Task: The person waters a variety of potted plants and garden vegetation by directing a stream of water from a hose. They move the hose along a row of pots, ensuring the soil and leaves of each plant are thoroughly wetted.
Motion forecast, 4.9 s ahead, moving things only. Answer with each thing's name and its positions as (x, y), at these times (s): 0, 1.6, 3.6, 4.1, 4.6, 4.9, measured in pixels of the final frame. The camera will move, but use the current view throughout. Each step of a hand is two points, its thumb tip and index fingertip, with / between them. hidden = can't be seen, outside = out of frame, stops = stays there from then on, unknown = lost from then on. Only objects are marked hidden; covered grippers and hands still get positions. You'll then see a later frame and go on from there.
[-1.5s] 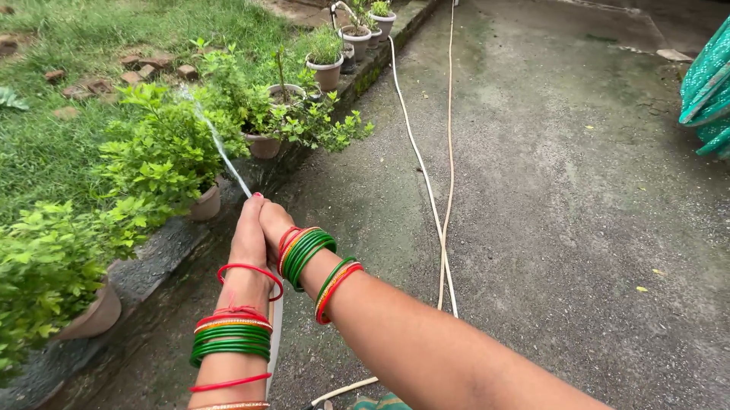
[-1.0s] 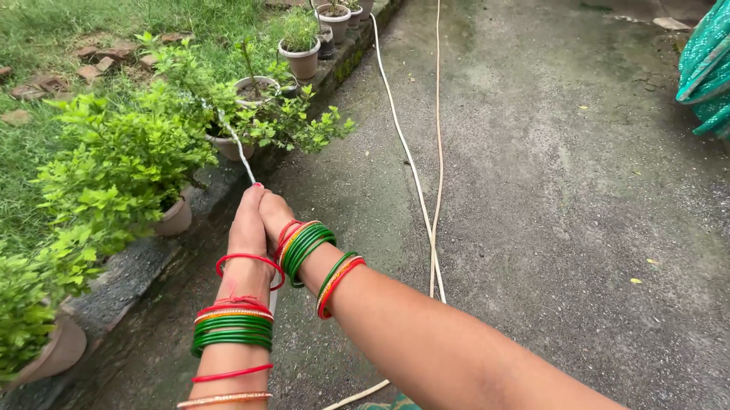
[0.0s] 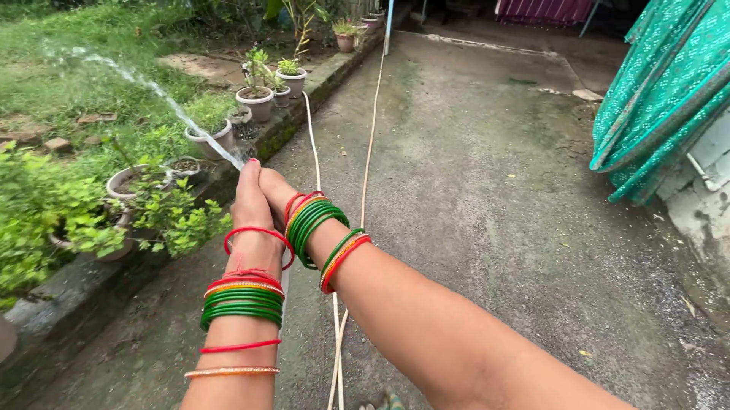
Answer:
white garden hose: (285, 285) (395, 148) (387, 171) stops
left hand: (249, 161)/(270, 170) (364, 68)/(366, 83) (349, 113)/(351, 119) stops
right hand: (246, 172)/(238, 205) (350, 93)/(352, 107) (319, 151)/(324, 155) (329, 159)/(330, 156) (326, 166)/(327, 162) (322, 168)/(323, 163)

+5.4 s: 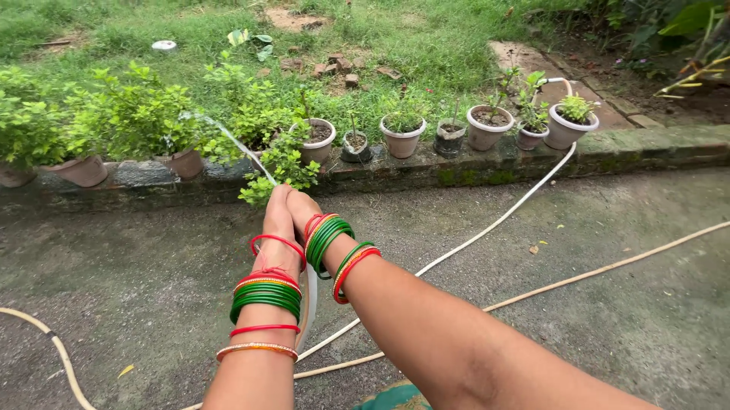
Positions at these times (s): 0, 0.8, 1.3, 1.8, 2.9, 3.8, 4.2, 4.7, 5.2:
white garden hose: (313, 294) (351, 301) (355, 304) (347, 300) (339, 287) (341, 285) (345, 279) stops
left hand: (283, 183)/(299, 192) (356, 195)/(364, 205) (364, 200)/(373, 212) (355, 194)/(365, 207) (362, 186)/(367, 197) (373, 186)/(379, 198) (386, 182)/(390, 196) stops
right hand: (287, 190)/(273, 209) (352, 200)/(337, 213) (358, 206)/(345, 218) (356, 200)/(342, 214) (364, 194)/(350, 205) (377, 193)/(361, 206) (387, 189)/(370, 199) stops

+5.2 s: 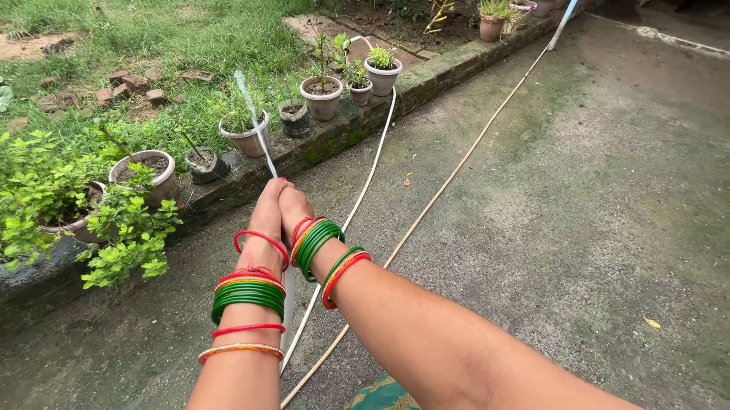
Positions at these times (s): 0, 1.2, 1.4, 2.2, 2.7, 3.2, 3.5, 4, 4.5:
white garden hose: (290, 290) (271, 287) (264, 283) (239, 275) (242, 273) (248, 261) (254, 258) stops
left hand: (285, 179)/(294, 189) (276, 171)/(287, 187) (273, 167)/(286, 186) (255, 164)/(261, 184) (260, 161)/(269, 180) (270, 150)/(277, 167) (273, 146)/(285, 163) (279, 146)/(290, 165) (281, 150)/(293, 169)
right hand: (284, 185)/(272, 203) (279, 178)/(262, 199) (276, 179)/(261, 197) (263, 177)/(252, 190) (272, 173)/(257, 186) (282, 165)/(269, 177) (288, 162)/(274, 173) (290, 161)/(276, 174) (293, 166)/(278, 177)

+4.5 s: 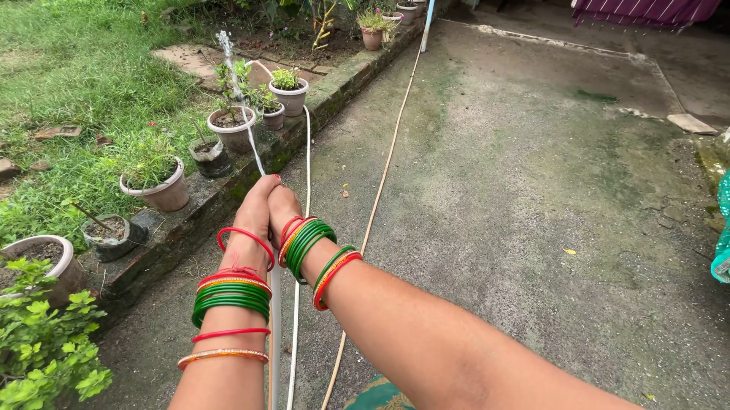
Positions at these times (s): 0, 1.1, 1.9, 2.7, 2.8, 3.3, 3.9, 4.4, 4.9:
white garden hose: (275, 294) (280, 294) (285, 292) (294, 280) (297, 276) (325, 239) (362, 190) (378, 160) (378, 145)
left hand: (274, 174)/(288, 190) (279, 175)/(292, 192) (284, 174)/(296, 190) (301, 170)/(312, 187) (301, 167)/(312, 182) (327, 145)/(335, 159) (366, 105)/(370, 118) (377, 89)/(382, 101) (376, 72)/(380, 83)
right hand: (276, 191)/(261, 206) (281, 189)/(265, 204) (284, 188)/(267, 205) (299, 183)/(286, 199) (302, 181)/(288, 196) (322, 160)/(310, 176) (358, 120)/(343, 137) (374, 97)/(362, 114) (364, 90)/(352, 101)

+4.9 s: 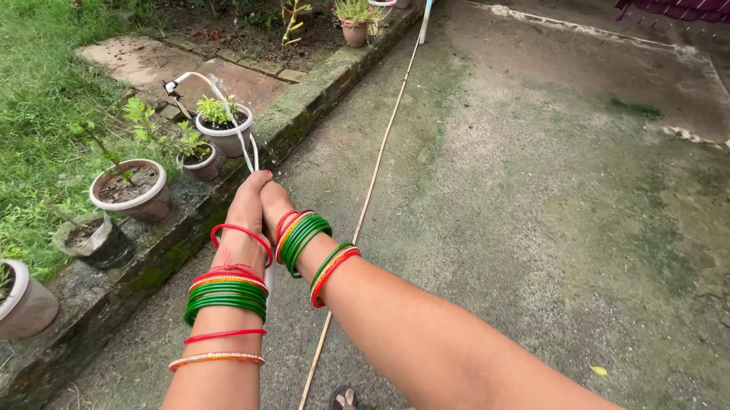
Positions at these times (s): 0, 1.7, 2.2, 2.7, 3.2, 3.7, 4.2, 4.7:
white garden hose: (270, 285) (274, 276) (264, 291) (264, 303) (256, 314) (250, 324) (243, 333) (218, 363)
left hand: (266, 171)/(276, 186) (262, 174)/(276, 191) (251, 181)/(266, 198) (248, 192)/(265, 209) (239, 201)/(254, 218) (221, 211)/(239, 226) (204, 220)/(221, 233) (160, 251)/(178, 262)
right hand: (264, 183)/(248, 197) (255, 194)/(241, 209) (251, 199)/(236, 216) (251, 208)/(236, 223) (240, 215)/(225, 231) (226, 226)/(213, 243) (208, 233)/(197, 253) (165, 263)/(157, 286)

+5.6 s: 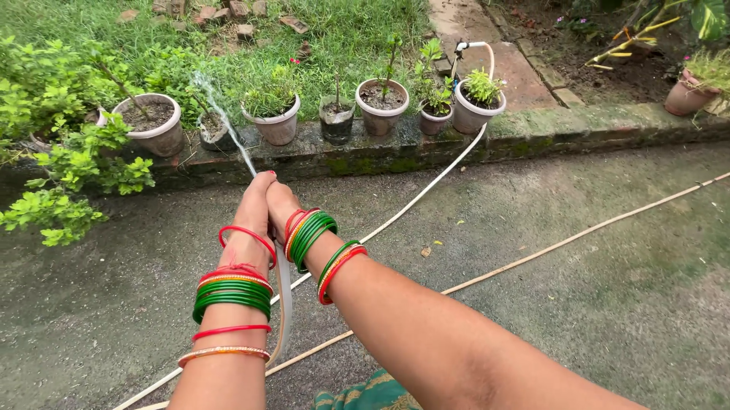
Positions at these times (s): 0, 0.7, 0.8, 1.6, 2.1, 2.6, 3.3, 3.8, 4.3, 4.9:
white garden hose: (285, 289) (316, 271) (320, 269) (313, 271) (307, 272) (295, 272) (284, 288) (269, 294) (263, 282) (255, 278)
left hand: (270, 172)/(278, 185) (325, 156)/(332, 170) (328, 154)/(334, 169) (315, 154)/(322, 166) (307, 152)/(314, 165) (286, 150)/(295, 162) (257, 164)/(268, 177) (235, 168)/(246, 183) (225, 147)/(242, 162) (231, 145)/(245, 163)
right hand: (268, 180)/(257, 199) (325, 165)/(312, 181) (329, 164)/(315, 179) (316, 164)/(300, 180) (308, 161)/(294, 178) (289, 159)/(276, 178) (260, 172)/(250, 192) (241, 176)/(235, 195) (239, 155)/(233, 177) (230, 154)/(220, 169)

